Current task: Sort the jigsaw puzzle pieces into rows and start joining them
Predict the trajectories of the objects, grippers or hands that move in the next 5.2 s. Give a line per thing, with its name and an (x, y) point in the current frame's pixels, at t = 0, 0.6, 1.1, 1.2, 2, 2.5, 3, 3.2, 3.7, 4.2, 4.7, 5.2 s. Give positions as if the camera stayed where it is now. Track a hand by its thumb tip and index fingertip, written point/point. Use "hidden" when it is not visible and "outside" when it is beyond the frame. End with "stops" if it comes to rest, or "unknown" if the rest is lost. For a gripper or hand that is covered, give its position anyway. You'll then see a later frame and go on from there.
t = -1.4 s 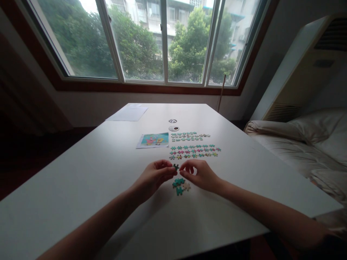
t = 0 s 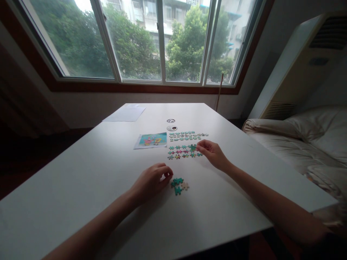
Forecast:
teal jigsaw piece: (193, 148) (205, 138) stops
teal jigsaw piece: (179, 181) (179, 181) (179, 181) (179, 181) (179, 181) (177, 170) (179, 167) (180, 170) (190, 149) (193, 146) (201, 128) (198, 133)
left hand: (169, 176)/(172, 178) (168, 175)/(171, 177) (169, 175)/(172, 177) (169, 175)/(172, 177) (176, 183)/(181, 181) (179, 173)/(177, 172) (180, 170)/(177, 171) (178, 169)/(176, 172) (171, 171)/(171, 173) (168, 172)/(169, 175) stops
right hand: (198, 147)/(197, 149) (208, 137)/(208, 138) (205, 138)/(205, 138) (205, 138)/(205, 137) (189, 167)/(187, 168) (185, 171)/(183, 171) (183, 171)/(184, 172) (184, 172)/(184, 172) (194, 151)/(195, 153) (197, 148)/(198, 149) (203, 129)/(203, 130) (199, 132)/(200, 132)

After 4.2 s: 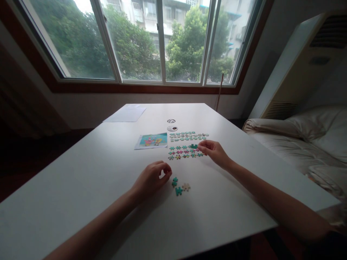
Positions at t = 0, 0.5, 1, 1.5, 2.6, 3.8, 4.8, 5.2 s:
teal jigsaw piece: (194, 147) (202, 128) (199, 133) stops
teal jigsaw piece: (175, 181) (175, 181) (175, 181) (175, 181) (174, 179) (189, 157) (217, 141) (218, 144)
left hand: (169, 173)/(170, 175) (169, 172)/(171, 175) (169, 172)/(171, 175) (170, 172)/(172, 175) (172, 183)/(178, 180) (173, 169)/(172, 169) (170, 176)/(173, 178) (170, 175)/(174, 177)
right hand: (198, 148)/(199, 149) (204, 129)/(204, 130) (200, 133)/(201, 132) (199, 131)/(199, 131) (190, 175)/(189, 175) (193, 160)/(194, 162) (218, 141)/(218, 143) (221, 143)/(220, 142)

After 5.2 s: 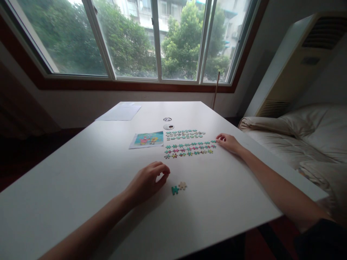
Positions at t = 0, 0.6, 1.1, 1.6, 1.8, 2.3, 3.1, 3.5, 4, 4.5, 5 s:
teal jigsaw piece: (175, 190) (175, 190) (176, 189) (169, 187) (171, 180) (176, 168) (185, 158) (194, 145) (203, 128) (201, 129) (199, 130)
pink jigsaw piece with beige back: (182, 186) (182, 186) (182, 186) (182, 186) (182, 186) (182, 186) (182, 186) (182, 186) (180, 183) (179, 181) (176, 176)
left hand: (166, 175)/(169, 177) (169, 181)/(172, 184) (172, 192)/(180, 190) (164, 189)/(170, 187) (170, 181)/(173, 178) (177, 169)/(174, 168) (175, 171)/(176, 168) (177, 187)/(185, 185) (177, 184)/(182, 182) (176, 182)/(181, 182) (172, 176)/(174, 180)
right hand: (217, 141)/(216, 140) (216, 141)/(214, 140) (195, 159)/(193, 161) (190, 168)/(188, 170) (188, 171)/(186, 173) (182, 176)/(181, 175) (189, 161)/(190, 163) (196, 149)/(198, 152) (204, 130)/(204, 132) (201, 129)/(203, 129) (200, 131)/(200, 130)

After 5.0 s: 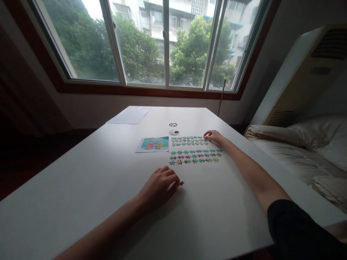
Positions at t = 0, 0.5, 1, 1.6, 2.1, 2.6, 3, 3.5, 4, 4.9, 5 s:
pink jigsaw piece with beige back: (181, 183) (182, 178) (185, 182) (205, 154) (219, 152) (227, 156) stops
SpongeBob reference picture: (153, 144) (153, 144) (153, 144) (153, 144) (153, 144) (153, 144) (153, 144) (154, 144) (150, 147) (147, 165) (146, 165)
left hand: (178, 183)/(179, 187) (179, 176)/(181, 181) (183, 179)/(183, 185) (172, 180)/(173, 184) (171, 182)/(173, 187) (171, 182)/(173, 186) (171, 181)/(173, 186) (152, 159)/(152, 150) (150, 163)/(149, 154) (135, 173)/(136, 167) (133, 164)/(134, 162)
right hand: (205, 137)/(205, 136) (195, 167)/(193, 167) (190, 182)/(190, 183) (208, 154)/(207, 158) (222, 150)/(222, 152) (229, 154)/(230, 155) (227, 155)/(226, 154) (227, 150)/(226, 150) (203, 173)/(198, 169) (160, 205)/(157, 178) unknown

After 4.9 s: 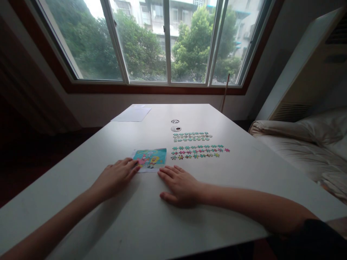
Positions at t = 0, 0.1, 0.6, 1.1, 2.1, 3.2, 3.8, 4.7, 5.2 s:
SpongeBob reference picture: (149, 160) (149, 160) (147, 162) (148, 163) (148, 171) (152, 178) stops
teal jigsaw piece: (180, 140) (180, 140) (180, 140) (180, 140) (180, 140) (180, 140) (180, 150) (187, 171) (188, 171)
left hand: (138, 168)/(139, 162) (137, 160)/(137, 157) (135, 160)/(137, 158) (133, 158)/(137, 158) (133, 167)/(136, 164) (135, 175)/(138, 170) stops

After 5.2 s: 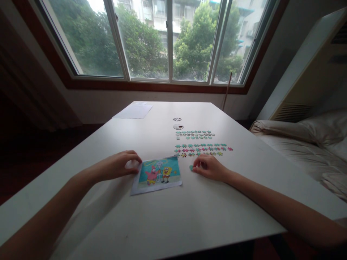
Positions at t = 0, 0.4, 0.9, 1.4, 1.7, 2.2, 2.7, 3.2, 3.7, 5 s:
right hand: (195, 170)/(195, 168) (195, 170)/(191, 167) (193, 169)/(191, 166) (193, 169)/(191, 165) (193, 169)/(191, 165) (195, 166)/(192, 163) (217, 136)/(215, 136) (202, 138)/(200, 137) (220, 133)/(218, 133) (193, 132)/(192, 131)

